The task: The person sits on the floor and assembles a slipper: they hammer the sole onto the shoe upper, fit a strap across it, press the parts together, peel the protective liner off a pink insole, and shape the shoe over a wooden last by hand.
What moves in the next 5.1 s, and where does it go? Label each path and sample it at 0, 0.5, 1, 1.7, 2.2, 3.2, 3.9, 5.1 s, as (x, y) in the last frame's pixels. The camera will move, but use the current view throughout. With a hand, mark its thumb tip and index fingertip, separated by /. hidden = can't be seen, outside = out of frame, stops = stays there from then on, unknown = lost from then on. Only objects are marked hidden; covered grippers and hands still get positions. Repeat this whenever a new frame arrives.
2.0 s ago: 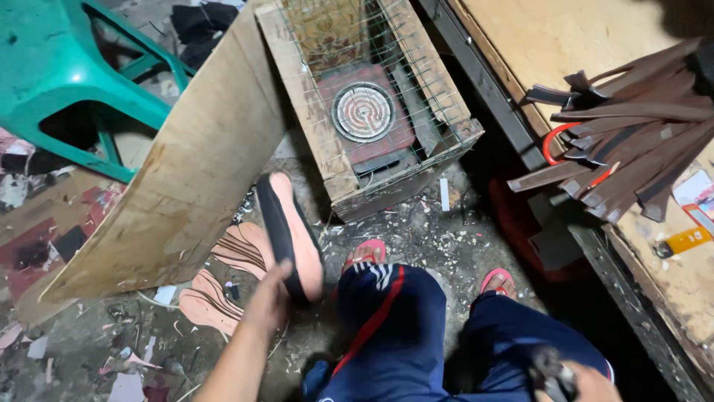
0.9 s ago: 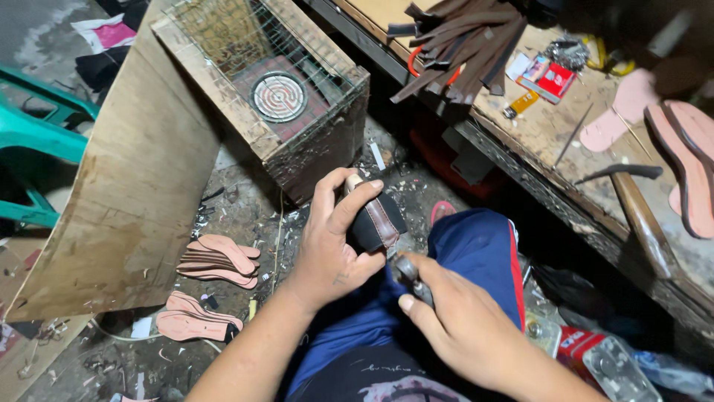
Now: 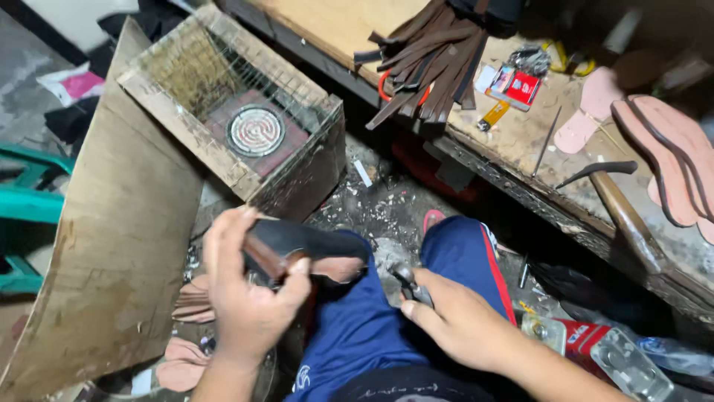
black shoe on a wooden last with pink insole: (307, 251) (400, 334) (396, 341) (380, 347) (399, 344) (389, 351) (392, 375) (367, 373)
metal pincers with grey handles: (413, 288) (460, 381) (451, 390) (411, 362) (436, 400) (418, 375) outside outside
left hand: (297, 262)/(249, 217) (414, 355)/(393, 292) (410, 361)/(385, 304) (385, 367)/(391, 314) (398, 371)/(403, 319) (389, 366)/(385, 332) (384, 401)/(380, 363) (351, 397)/(328, 354)
right hand: (411, 310)/(410, 303) outside/(444, 349) outside/(457, 368) (415, 376)/(423, 349) outside/(405, 391) (422, 385)/(425, 346) outside/(429, 383) outside

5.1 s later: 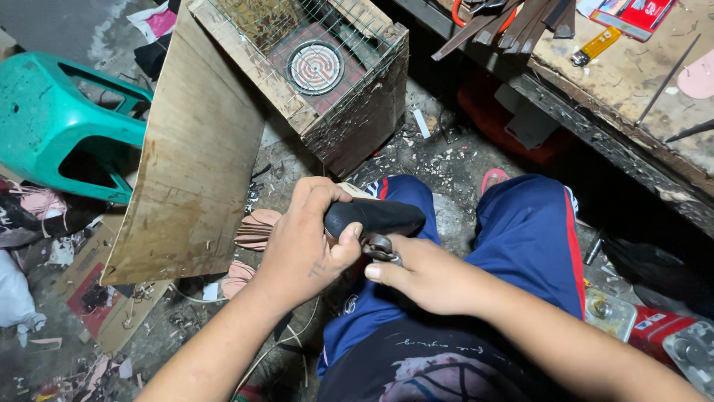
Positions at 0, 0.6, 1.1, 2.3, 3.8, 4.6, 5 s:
black shoe on a wooden last with pink insole: (371, 217) (372, 219) (442, 241) (469, 206) (413, 209) (469, 241) (474, 241)
metal pincers with grey handles: (383, 252) (376, 253) (490, 332) (526, 310) stops
cobbler's hammer with wooden handle: (694, 132) (694, 132) (694, 132) (568, 222) outside outside outside
left hand: (356, 230)/(343, 198) (357, 231)/(345, 203) (387, 227)/(393, 215) (429, 230)/(422, 179) (382, 227)/(379, 168) (487, 202)/(499, 173) (504, 216)/(501, 166)
right hand: (366, 274)/(364, 260) (367, 276)/(377, 265) (486, 349)/(485, 305) (560, 253)/(564, 248) (709, 164)/outside (516, 209)/(525, 187) (517, 253)/(539, 230)

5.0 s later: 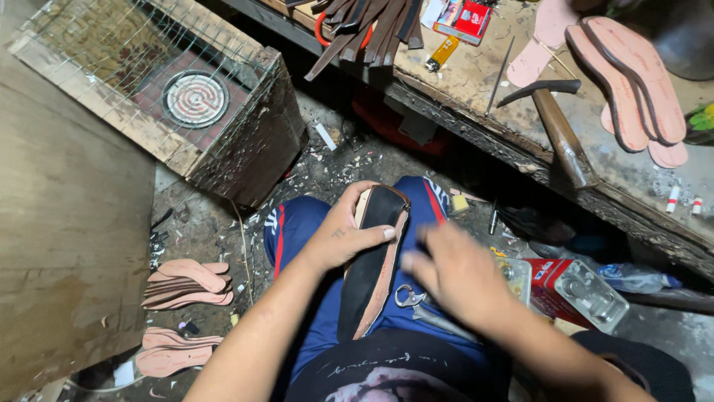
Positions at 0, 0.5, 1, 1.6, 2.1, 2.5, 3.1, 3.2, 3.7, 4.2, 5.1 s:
black shoe on a wooden last with pink insole: (371, 262) (394, 268) (407, 256) (441, 209) (450, 206) (431, 239) (395, 301) (400, 309) (361, 299) (348, 309) (394, 263)
metal pincers with grey handles: (430, 313) (471, 252) (457, 236) (471, 225) (468, 228) (453, 260) (429, 306) (433, 314) (400, 308) (390, 317) (450, 340)
left hand: (390, 234)/(380, 187) (427, 243)/(430, 194) (442, 230)/(445, 189) (454, 218)/(454, 187) (459, 214)/(463, 186) (436, 256)/(440, 220) (412, 324)/(403, 268) (413, 334)/(408, 277) (366, 313)/(367, 268) (361, 322)/(355, 283) (394, 299)/(438, 224)
right hand: (409, 263)/(423, 238) (466, 268)/(465, 237) (474, 242)/(472, 233) (474, 242)/(474, 228) (484, 236)/(489, 233) (464, 284)/(465, 264) (448, 337)/(442, 311) (447, 347)/(448, 325) (409, 341)/(403, 316) (412, 341)/(410, 324) (526, 235)/(544, 201)

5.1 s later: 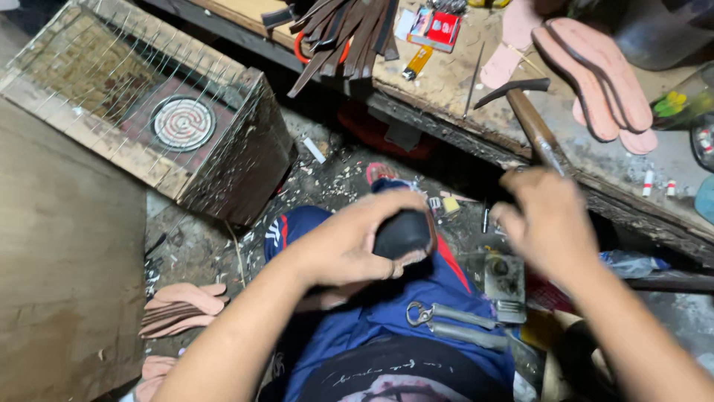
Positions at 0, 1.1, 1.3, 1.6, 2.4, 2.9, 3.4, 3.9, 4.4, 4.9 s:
black shoe on a wooden last with pink insole: (390, 243) (341, 234) (340, 242) (335, 243) (331, 255) (328, 262) (343, 241) (319, 258) (303, 265) (286, 289)
cobbler's hammer with wooden handle: (535, 130) (445, 248) (478, 219) (456, 239) (467, 235) (439, 252) (493, 238) (464, 270) (452, 260) (444, 218)
left hand: (393, 274)/(422, 209) (395, 244)/(390, 193) (395, 252)/(382, 205) (392, 255)/(381, 207) (385, 267)/(368, 215) (386, 269)/(368, 213) (365, 269)/(335, 210) (345, 280)/(317, 219) (330, 287)/(296, 226) (217, 254)/(251, 199)
right hand: (499, 217)/(510, 187) (446, 255)/(454, 227) (468, 248)/(491, 241) (462, 266)/(476, 254) (447, 269)/(463, 246) (433, 288)/(455, 268) (493, 286)/(503, 232) (436, 310)/(423, 258) (435, 303)/(438, 248) (431, 265)/(428, 209)

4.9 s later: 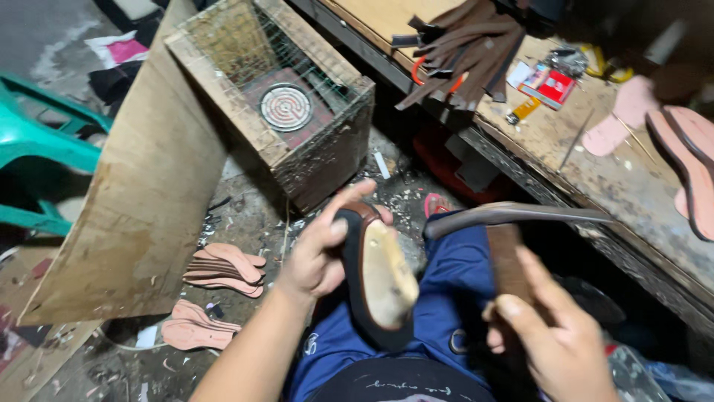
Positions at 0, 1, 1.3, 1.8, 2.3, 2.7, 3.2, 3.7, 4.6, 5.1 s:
black shoe on a wooden last with pink insole: (379, 277) (417, 232) (426, 231) (432, 227) (425, 234) (440, 230) (431, 232) (439, 235) (461, 247) (442, 257)
cobbler's hammer with wooden handle: (509, 268) (502, 248) (658, 312) (432, 234) (525, 269) (521, 241) (523, 269) (531, 293) (580, 279) (595, 280)
left hand: (338, 227)/(370, 192) (348, 182)/(366, 186) (351, 183)/(370, 193) (359, 179)/(372, 188) (422, 238)/(406, 220) (437, 237)/(420, 215) (433, 226)/(405, 214) (444, 229)/(413, 213) (455, 263)/(433, 235) (446, 295)/(449, 233)
right hand: (503, 304)/(511, 253) (478, 287)/(476, 266) (649, 343)/(603, 310) (428, 273)/(444, 265) (521, 293)/(536, 270) (509, 268)/(518, 240) (509, 295)/(519, 265) (510, 308)/(516, 290) (556, 296)/(573, 272) (568, 315)/(580, 280)

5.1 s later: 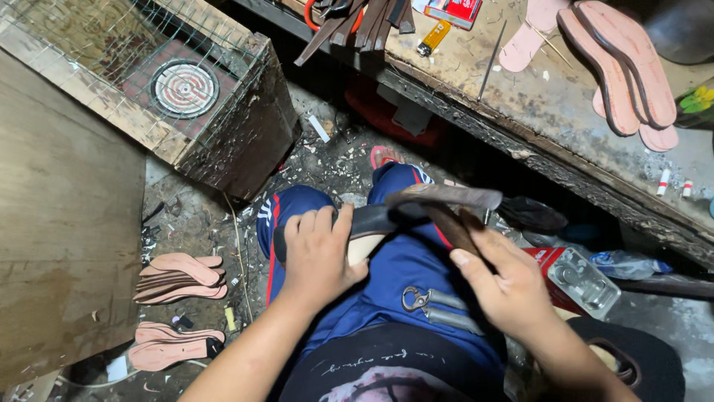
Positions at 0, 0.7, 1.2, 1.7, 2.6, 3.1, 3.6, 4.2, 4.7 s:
black shoe on a wooden last with pink insole: (348, 229) (357, 218) (310, 213) (368, 205) (376, 203) (336, 203) (285, 241) (262, 227) (245, 176)
metal pincers with grey handles: (442, 309) (442, 309) (442, 309) (442, 309) (442, 309) (442, 309) (482, 316) (606, 59) (608, 41)
cobbler's hammer with wooden handle: (457, 230) (478, 245) (451, 217) (478, 224) (547, 161) (595, 114) (617, 112) stops
left hand: (361, 263)/(348, 205) (361, 254)/(346, 195) (293, 205)/(312, 173) (376, 180)/(369, 191) (395, 233)/(388, 180) (309, 172)/(340, 174) (250, 215)/(284, 202) (217, 177)/(251, 164) (186, 121)/(268, 114)
right hand: (462, 258)/(468, 222) (481, 250)/(477, 221) (438, 233)/(443, 217) (478, 229)/(486, 197) (549, 169)/(564, 127) (598, 146)/(617, 126) (487, 341)/(493, 332) (651, 39)/(648, 65) (610, 20)/(631, 22)

